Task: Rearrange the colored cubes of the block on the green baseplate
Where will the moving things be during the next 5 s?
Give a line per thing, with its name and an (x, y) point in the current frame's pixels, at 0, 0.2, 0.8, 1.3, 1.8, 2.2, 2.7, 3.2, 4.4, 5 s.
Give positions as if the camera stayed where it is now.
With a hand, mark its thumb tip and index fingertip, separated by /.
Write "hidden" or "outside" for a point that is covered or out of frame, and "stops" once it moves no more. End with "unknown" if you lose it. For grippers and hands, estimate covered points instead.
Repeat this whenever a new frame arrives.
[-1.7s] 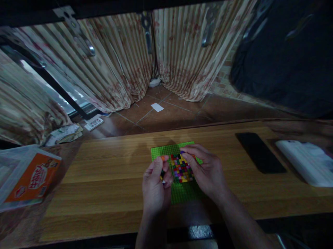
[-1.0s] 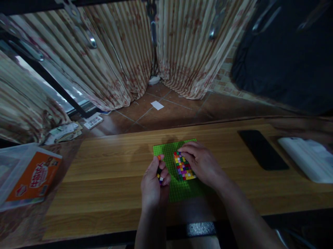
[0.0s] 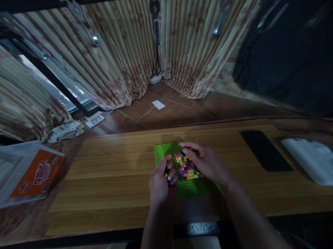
handful of small colored cubes: (168, 174) (165, 174) (166, 174) (171, 177) (175, 180) (166, 174) (167, 176) (170, 176) (169, 176) (166, 175)
orange cube: (167, 158) (165, 158) (166, 158) (172, 159) (179, 158) (185, 150) (182, 151) (182, 151) hidden hidden
white cube: (169, 178) (167, 178) (168, 179) (172, 182) (175, 184) (169, 179) (169, 180) (171, 180) (171, 183) (168, 177)
left hand: (166, 155)/(171, 158) (164, 155)/(169, 157) (165, 155)/(170, 158) (171, 155)/(176, 161) (177, 157)/(180, 164) (163, 160)/(171, 158) (169, 163)/(172, 158) (171, 157)/(174, 159) (165, 155)/(177, 161) (166, 164)/(170, 158)
right hand: (183, 150)/(177, 146) (179, 153)/(172, 152) (179, 152)/(171, 155) (182, 155)/(174, 151) (183, 156)/(179, 159) (187, 149)/(184, 152) (183, 150)/(180, 153) (184, 152)/(179, 152) (190, 149)/(186, 150) (188, 150)/(182, 152)

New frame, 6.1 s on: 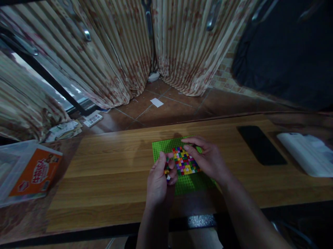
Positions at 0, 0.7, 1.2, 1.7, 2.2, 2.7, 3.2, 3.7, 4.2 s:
handful of small colored cubes: (168, 173) (170, 175) (171, 179) (172, 184) (165, 174) stops
green cube: hidden (173, 157) (178, 159) (189, 155) (197, 146) (192, 143) (186, 147) stops
pink cube: hidden hidden hidden (180, 165) (169, 158) stops
left hand: (164, 150)/(173, 155) (174, 157)/(175, 165) (177, 159)/(177, 171) (180, 162)/(181, 168) (170, 155)/(172, 158) stops
right hand: (185, 147)/(180, 144) (177, 156)/(172, 157) (178, 160)/(174, 160) (189, 157)/(186, 154) (197, 142)/(199, 139) (194, 143)/(189, 142) (187, 148)/(183, 140) (186, 146)/(184, 140) (187, 145)/(184, 139)

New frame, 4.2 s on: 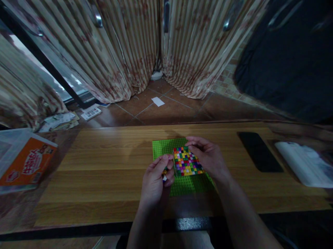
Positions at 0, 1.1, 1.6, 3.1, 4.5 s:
pink cube: (170, 157) (172, 157) (173, 158) (196, 144) (189, 147)
left hand: (172, 157)/(173, 159) (174, 155)/(174, 159) (173, 152)/(177, 164) (164, 160)/(170, 155) (168, 157)/(171, 156)
right hand: (188, 146)/(186, 140) (186, 147)/(185, 138) (179, 158)/(173, 154) (197, 145)/(192, 144) (190, 147)/(187, 136)

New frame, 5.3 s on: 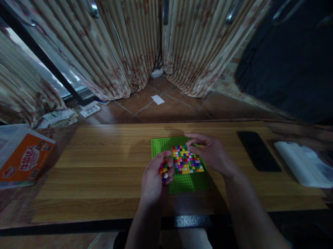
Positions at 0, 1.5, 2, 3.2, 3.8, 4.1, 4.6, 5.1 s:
handful of small colored cubes: (164, 171) (169, 175) (168, 174) (165, 174) (165, 174) (167, 174) (170, 176) (170, 176)
pink cube: hidden (175, 157) (177, 156) (193, 144) (189, 146) (188, 146) hidden hidden
pink cube: hidden hidden hidden (170, 157) (171, 157) (172, 156) (175, 157) (188, 151)
left hand: (165, 154)/(170, 154) (174, 154)/(176, 165) (174, 154)/(176, 165) (172, 155)/(172, 160) (173, 154)/(172, 161) (173, 154)/(173, 161) (176, 155)/(177, 163) (175, 153)/(179, 161)
right hand: (187, 146)/(183, 136) (176, 160)/(174, 163) (177, 158)/(175, 159) (195, 145)/(191, 146) (192, 146)/(188, 148) (190, 146)/(186, 149) (188, 153)/(183, 149) (190, 152)/(186, 152)

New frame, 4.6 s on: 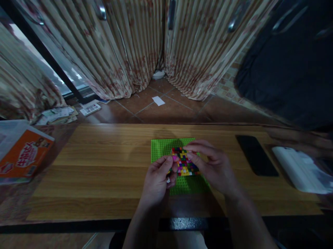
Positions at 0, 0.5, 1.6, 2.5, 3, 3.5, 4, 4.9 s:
handful of small colored cubes: (169, 177) (169, 177) (154, 171) (162, 167) (162, 166) (166, 178) (164, 177) (161, 176)
pink cube: (175, 158) (187, 153) (192, 148) stops
white cube: (169, 181) (169, 181) (152, 169) (167, 168) (167, 169) (174, 157) (176, 159) (196, 146)
left hand: (175, 157)/(176, 164) (175, 154)/(179, 162) (154, 160)/(155, 153) (156, 153)/(165, 149) (156, 153)/(163, 151) (175, 157)/(173, 164) (176, 158)/(176, 166) (172, 157)/(169, 162)
right hand: (188, 154)/(183, 151) (189, 154)/(186, 154) (193, 148)/(189, 149) (167, 173)/(158, 169) (170, 166)/(168, 168) (177, 160)/(173, 155) (178, 161)/(173, 158) (199, 147)/(194, 147)

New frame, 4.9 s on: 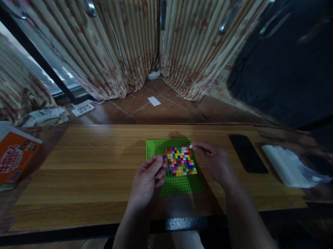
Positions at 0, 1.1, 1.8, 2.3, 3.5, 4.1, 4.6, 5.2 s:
purple cube: (165, 158) (167, 158) (174, 164) (175, 152) (170, 155) (170, 154) (171, 148) (168, 151)
left hand: (167, 158)/(164, 163) (170, 158)/(165, 165) (174, 163)/(171, 171) (159, 155)/(159, 162) stops
right hand: (194, 147)/(189, 147) (197, 146)/(193, 141) (174, 166)/(171, 164) (178, 155)/(173, 153) (173, 154)/(170, 153) (172, 154)/(169, 154) (173, 149)/(170, 147) (170, 149)/(167, 151)

